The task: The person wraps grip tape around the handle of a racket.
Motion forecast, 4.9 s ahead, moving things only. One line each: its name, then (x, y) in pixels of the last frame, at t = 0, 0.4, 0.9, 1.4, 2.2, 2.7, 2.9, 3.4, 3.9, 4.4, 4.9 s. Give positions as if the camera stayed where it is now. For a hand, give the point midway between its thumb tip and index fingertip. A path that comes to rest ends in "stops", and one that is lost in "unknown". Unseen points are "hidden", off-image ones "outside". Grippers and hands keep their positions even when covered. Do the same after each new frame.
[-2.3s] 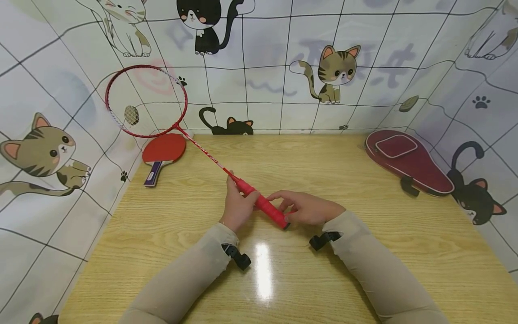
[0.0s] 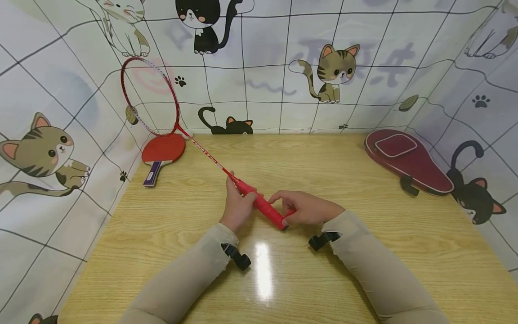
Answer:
right hand: (279, 214) (279, 214) (281, 213) (279, 214) (281, 210) (282, 208) (282, 208) (286, 206) (290, 208) (286, 212) (287, 212)

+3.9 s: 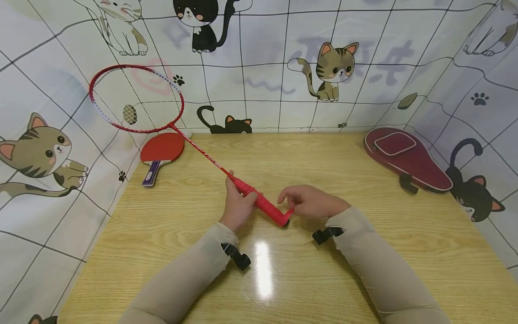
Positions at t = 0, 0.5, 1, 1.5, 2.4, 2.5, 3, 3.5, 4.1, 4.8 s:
right hand: (289, 207) (285, 211) (287, 211) (280, 209) (279, 208) (279, 207) (277, 210) (279, 209) stops

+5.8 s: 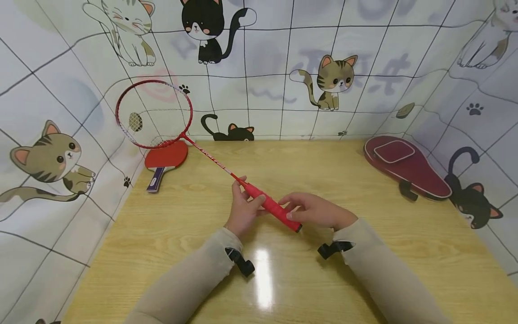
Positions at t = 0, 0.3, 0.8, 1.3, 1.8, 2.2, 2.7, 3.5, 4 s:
red badminton racket with red grip tape: (209, 157) (212, 161) (219, 160) (240, 163) (260, 169) (266, 176) (271, 176) (274, 186) (274, 188)
left hand: (259, 185) (264, 187) (280, 184) (245, 162) (169, 165) (154, 168) (167, 176) (178, 191) (178, 196)
right hand: (285, 211) (292, 215) (311, 204) (332, 196) (359, 190) (368, 189) (367, 184) (371, 187) (371, 187)

